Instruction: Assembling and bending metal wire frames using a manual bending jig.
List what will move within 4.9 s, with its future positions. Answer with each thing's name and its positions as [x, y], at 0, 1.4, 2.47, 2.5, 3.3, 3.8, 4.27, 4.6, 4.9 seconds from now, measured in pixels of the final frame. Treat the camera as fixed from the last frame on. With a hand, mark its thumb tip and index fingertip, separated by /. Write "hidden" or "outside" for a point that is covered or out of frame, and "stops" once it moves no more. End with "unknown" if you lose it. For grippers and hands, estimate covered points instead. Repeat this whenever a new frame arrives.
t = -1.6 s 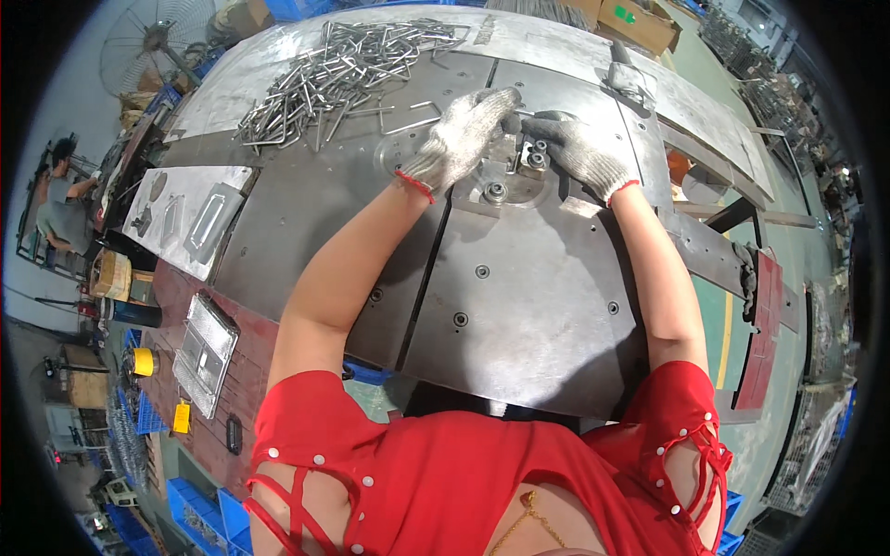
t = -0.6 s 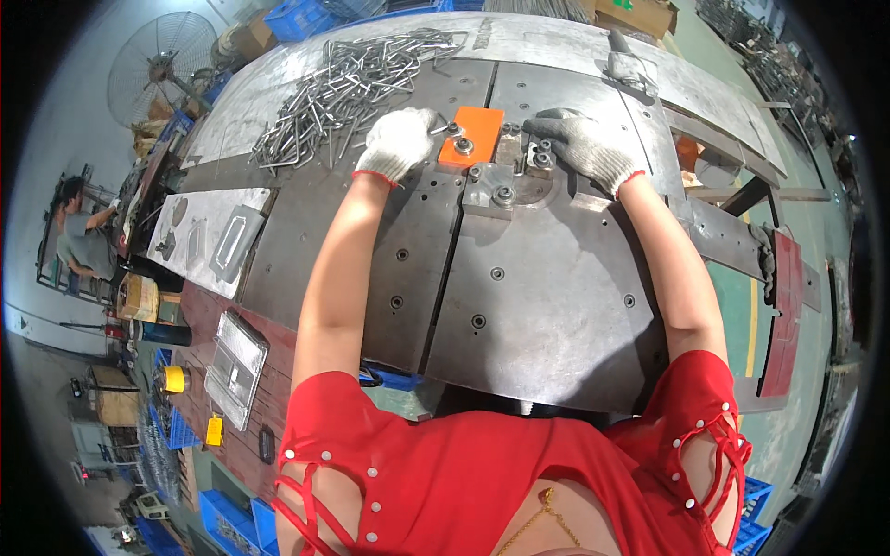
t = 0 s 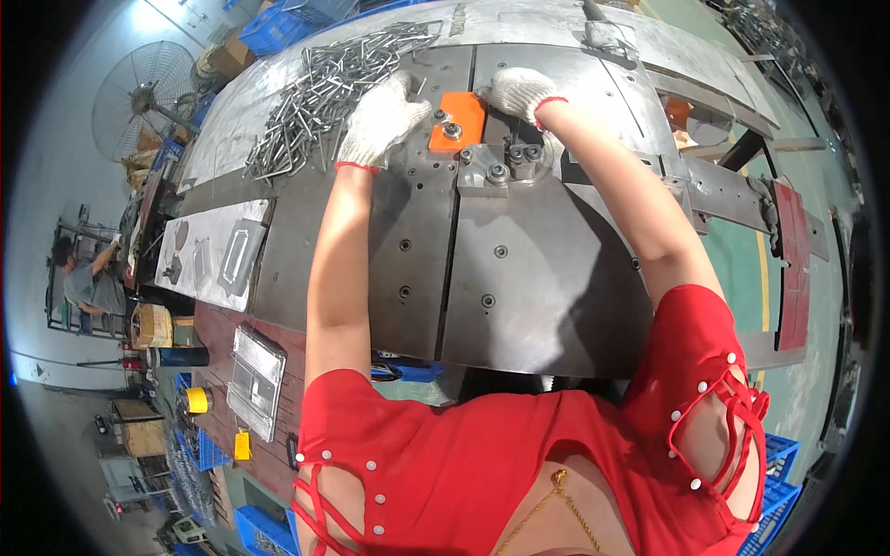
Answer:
bent steel wire frame: [512, 128] [557, 256] stops
bent steel wire frame: [419, 100] [482, 114] [501, 114] [501, 114] stops
left hand: [421, 106]/[409, 92] [430, 64]/[447, 67] [490, 78]/[503, 80] [490, 79]/[502, 81] [496, 114]/[502, 87] [489, 92]/[501, 87] stops
right hand: [479, 94]/[499, 96] [493, 81]/[496, 86] [528, 113]/[517, 109] [528, 113]/[517, 110] [527, 111]/[510, 107] stops

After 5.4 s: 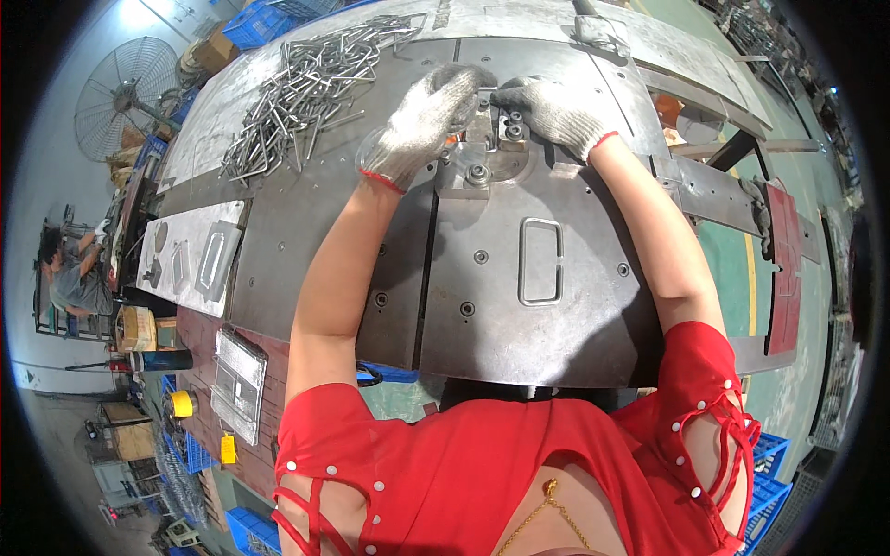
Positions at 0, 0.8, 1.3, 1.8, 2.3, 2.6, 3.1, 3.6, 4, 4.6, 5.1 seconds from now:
bent steel wire frame: [491, 122] [491, 122] [496, 122] [503, 112] [482, 111] [486, 105] [471, 122] [520, 250] stops
bent steel wire frame: hidden hidden hidden hidden hidden [262, 169] [258, 166] [281, 188] [425, 125] [471, 111] [469, 109]
left hand: [475, 93]/[485, 82] [475, 81]/[492, 85] [366, 28]/[374, 32] [300, 135]/[289, 130] [268, 143]/[256, 142] [263, 152]/[263, 148] [254, 146]/[243, 152] [276, 156]/[277, 169] [370, 89]/[391, 96] [370, 89]/[387, 79] [358, 90]/[377, 80]
right hand: [517, 108]/[497, 98] [525, 109]/[500, 98] [521, 108]/[500, 98] [498, 90]/[495, 84] [450, 92]/[489, 98] [462, 88]/[466, 76] [444, 94]/[467, 82] [485, 186]/[493, 157] [441, 78]/[439, 87] [489, 72]/[479, 59] [489, 78]/[481, 65]

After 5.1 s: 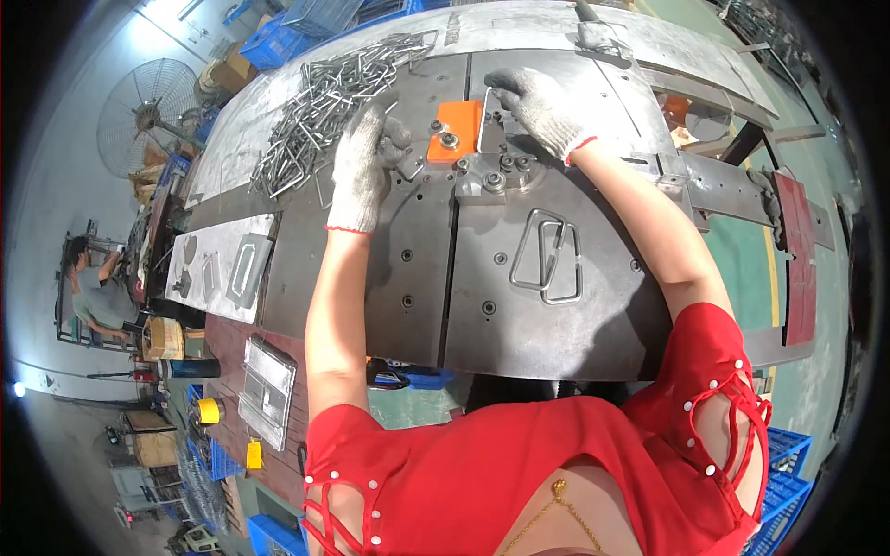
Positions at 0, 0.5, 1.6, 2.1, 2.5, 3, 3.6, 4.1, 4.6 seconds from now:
bent steel wire frame: [483, 121] [478, 123] [487, 126] [484, 129] [499, 132] hidden hidden [504, 133] [502, 124]
left hand: [377, 108]/[395, 98] [392, 115]/[408, 110] [448, 68]/[459, 81] [466, 123]/[477, 91] [488, 111]/[496, 96] [496, 95]/[502, 113] [508, 107]/[515, 107] [487, 115]/[485, 94] [476, 85]/[481, 112]
right hand: [499, 91]/[491, 79] [493, 93]/[481, 78] [528, 114]/[506, 111] [527, 112]/[505, 109] [523, 107]/[512, 105] [549, 108]/[523, 100] [552, 105]/[525, 94] [534, 115]/[511, 109] [538, 117]/[510, 108]

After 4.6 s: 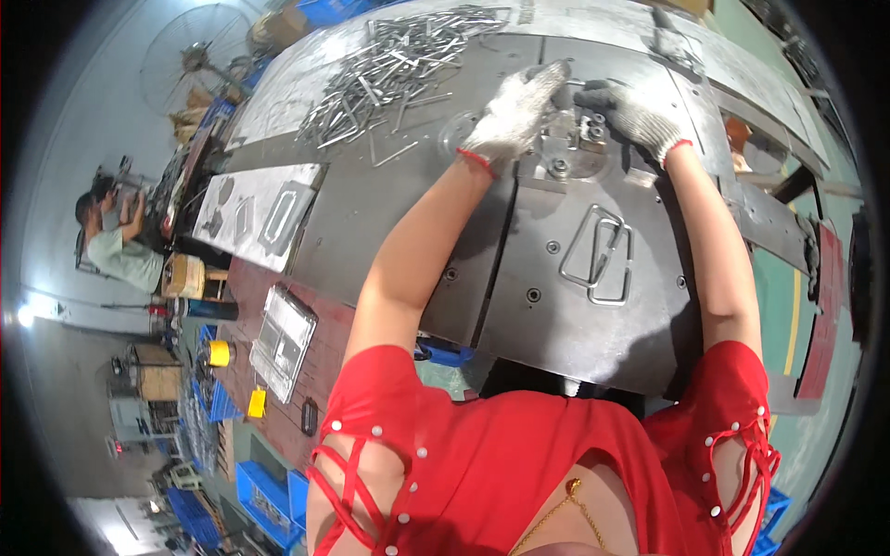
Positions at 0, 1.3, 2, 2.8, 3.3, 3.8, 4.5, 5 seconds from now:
bent steel wire frame: [576, 111] [574, 120] [574, 226] stops
bent steel wire frame: [389, 153] [399, 141] [510, 114] [545, 104] [555, 117] hidden hidden hidden
left hand: [555, 68]/[554, 96] [384, 102]/[382, 92] [496, 108]/[501, 98] [467, 90]/[483, 93] [438, 80]/[459, 88] [552, 95]/[546, 89] [579, 97]/[579, 77] [568, 108]/[566, 97]
right hand: [607, 113]/[580, 98] [534, 88]/[557, 91] [537, 101]/[540, 82] [559, 74]/[560, 71] [590, 104]/[578, 97] [595, 101]/[589, 98] [613, 105]/[586, 92] [599, 108]/[579, 97]

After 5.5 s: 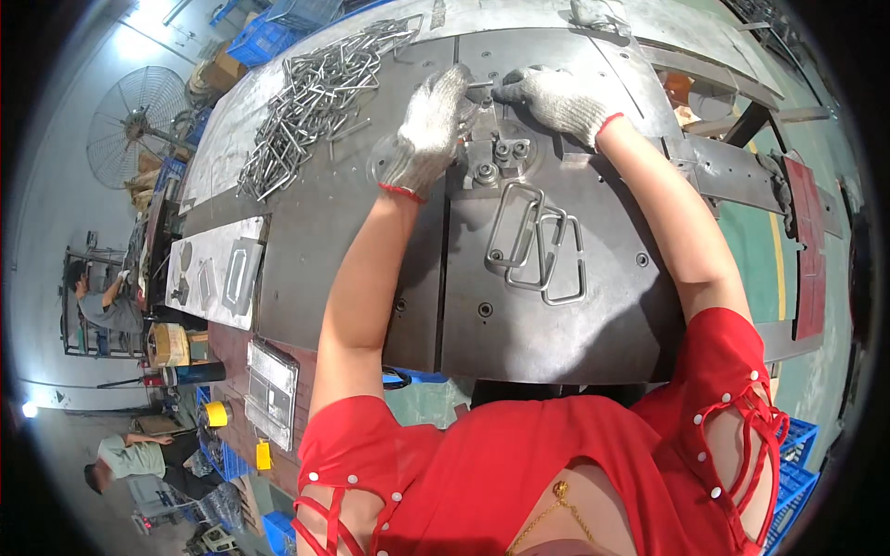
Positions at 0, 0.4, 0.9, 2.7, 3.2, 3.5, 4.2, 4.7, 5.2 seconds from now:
bent steel wire frame: [480, 111] [483, 109] hidden hidden hidden hidden hidden hidden [503, 136]
left hand: [458, 101]/[460, 77] [471, 106]/[463, 72] [495, 99]/[488, 91] [497, 74]/[504, 86] [510, 74]/[507, 68] [491, 70]/[500, 80] [503, 68]/[512, 78] outside [149, 307]/[148, 283]
right hand: [521, 100]/[499, 95] [524, 100]/[501, 94] [531, 84]/[515, 88] [565, 73]/[538, 62] [559, 72]/[530, 58] [562, 75]/[536, 57] [562, 79]/[539, 59] [548, 82]/[529, 70] [490, 88]/[487, 76]

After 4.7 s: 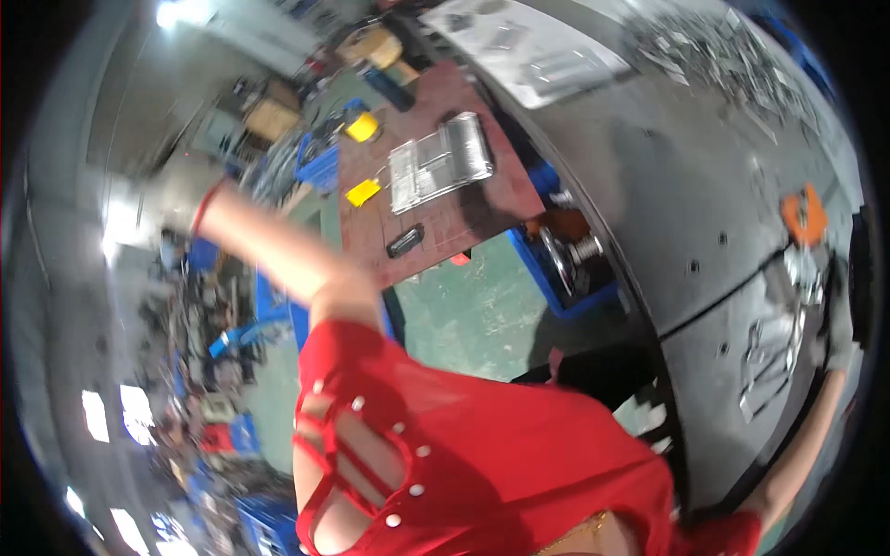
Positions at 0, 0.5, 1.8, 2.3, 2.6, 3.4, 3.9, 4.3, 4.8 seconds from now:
bent steel wire frame: hidden [810, 272] [790, 342] [792, 342] [784, 354] stops
bent steel wire frame: hidden hidden [663, 76] [652, 88] [788, 245] [812, 231] [810, 237] [814, 222] [811, 230]
left hand: [183, 241]/[201, 225] outside [711, 112]/[704, 112] [641, 95]/[630, 92] [780, 228]/[794, 215] [777, 122]/[775, 138] [773, 121]/[768, 141] [835, 181]/[830, 192] [813, 213]/[836, 211]
right hand: [837, 278]/[838, 254] [830, 237]/[830, 225] [812, 284]/[816, 283] [816, 293]/[822, 281] [840, 219]/[832, 203] [824, 215]/[825, 197] [830, 266]/[827, 245] stops

